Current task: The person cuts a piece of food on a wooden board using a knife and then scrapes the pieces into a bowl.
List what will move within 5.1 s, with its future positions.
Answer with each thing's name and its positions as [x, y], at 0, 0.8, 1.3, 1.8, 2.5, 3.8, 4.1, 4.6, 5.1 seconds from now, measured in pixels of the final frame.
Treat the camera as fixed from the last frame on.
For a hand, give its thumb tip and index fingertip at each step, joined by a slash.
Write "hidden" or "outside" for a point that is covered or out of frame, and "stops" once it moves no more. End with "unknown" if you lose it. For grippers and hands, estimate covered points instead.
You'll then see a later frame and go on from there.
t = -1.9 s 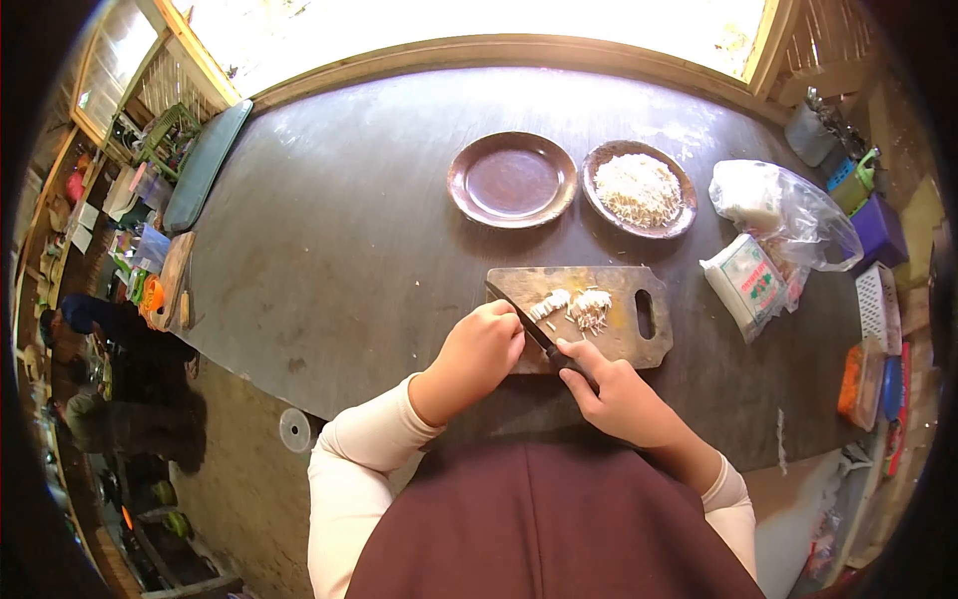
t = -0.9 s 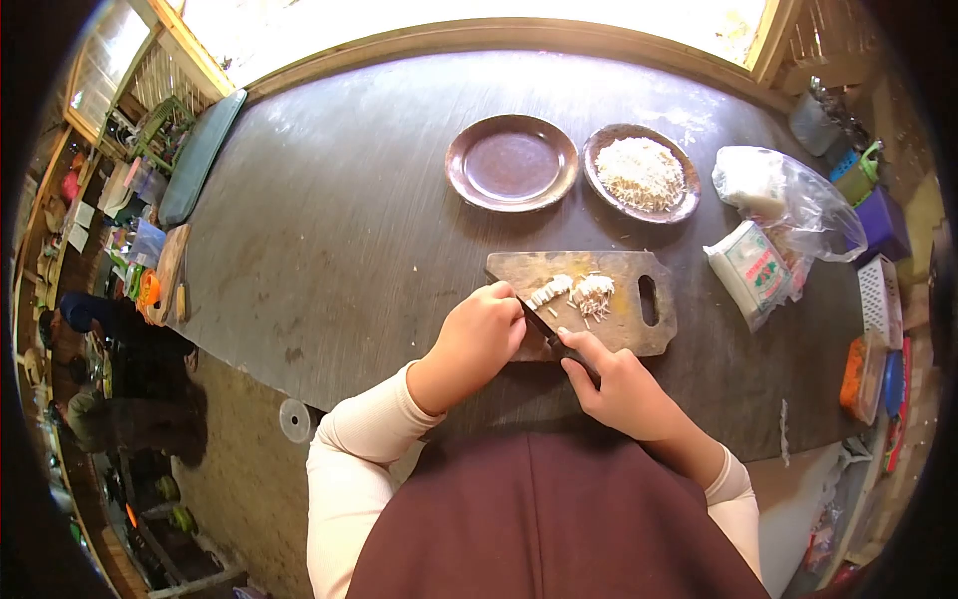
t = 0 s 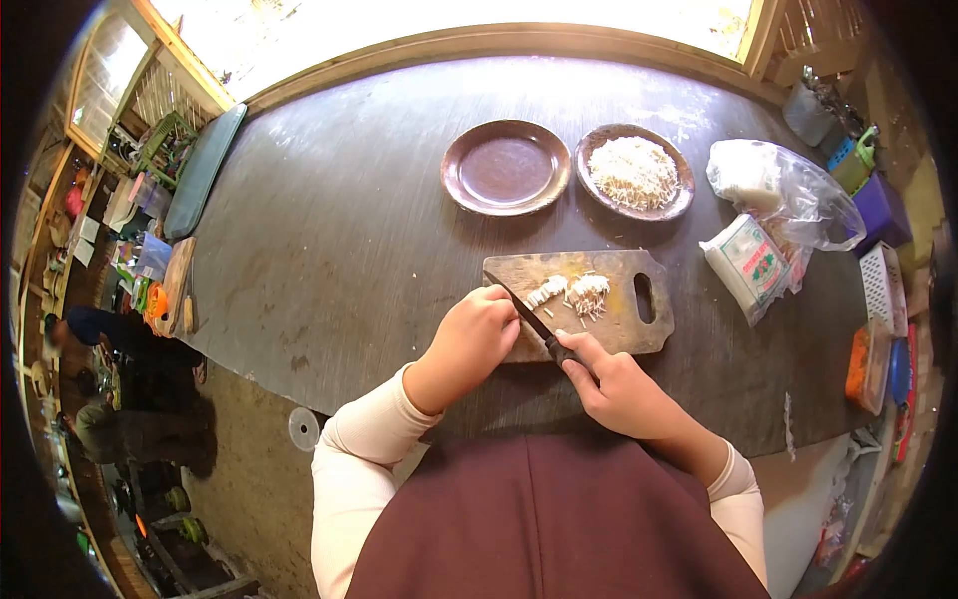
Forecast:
black-handled knife: [542, 329] [543, 333] [547, 338] [542, 335] [549, 340] [540, 336] [557, 355] [559, 346] [557, 346]
left hand: [516, 323]/[512, 320] [514, 321]/[509, 321] [515, 323]/[509, 321] [515, 323]/[510, 320] [510, 346]/[510, 330] [519, 355]/[509, 336] [518, 352]/[507, 330] [520, 360]/[512, 324] [516, 363]/[511, 325]
right hand: [569, 367]/[562, 339] [569, 372]/[565, 344] [574, 375]/[568, 347] [563, 369]/[558, 341] [579, 380]/[571, 347] [569, 375]/[559, 341] [592, 400]/[581, 367] [590, 389]/[580, 353] [586, 389]/[576, 352]

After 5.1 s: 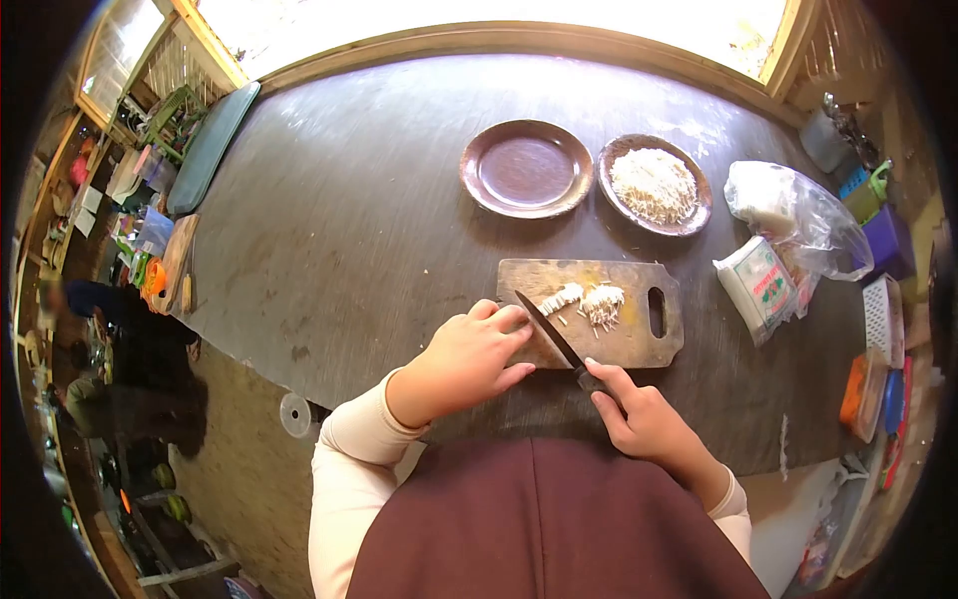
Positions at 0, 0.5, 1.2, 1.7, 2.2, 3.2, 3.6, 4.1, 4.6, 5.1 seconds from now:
black-handled knife: [570, 355] [568, 358] [588, 367] [583, 360] [573, 359] [580, 377] [651, 332] [663, 292] [706, 243] [741, 158]
wooden cutting board: [588, 313] [588, 313] [588, 313] [588, 313] [588, 313] [588, 313] [588, 313] [586, 313] [622, 277] [672, 166]
piece of white coconut flesh: [536, 314] [537, 313] [536, 313] [535, 313] [534, 311] [531, 318] [543, 311] [547, 306] [588, 267] [643, 144]
left hand: [528, 370]/[526, 330] [528, 370]/[525, 329] [527, 367]/[525, 329] [521, 369]/[525, 331] [526, 370]/[526, 331] [517, 353]/[521, 332] [508, 324]/[507, 317] [508, 295]/[487, 302] [545, 269]/[529, 270] [616, 117]/[618, 127]
right hand: [596, 401]/[589, 362] [595, 402]/[586, 363] [621, 404]/[610, 372] [611, 402]/[600, 364] [602, 406]/[591, 369] [613, 433]/[603, 394] [655, 388]/[671, 390] [657, 321]/[682, 309] [708, 276]/[726, 265] [742, 187]/[756, 186]

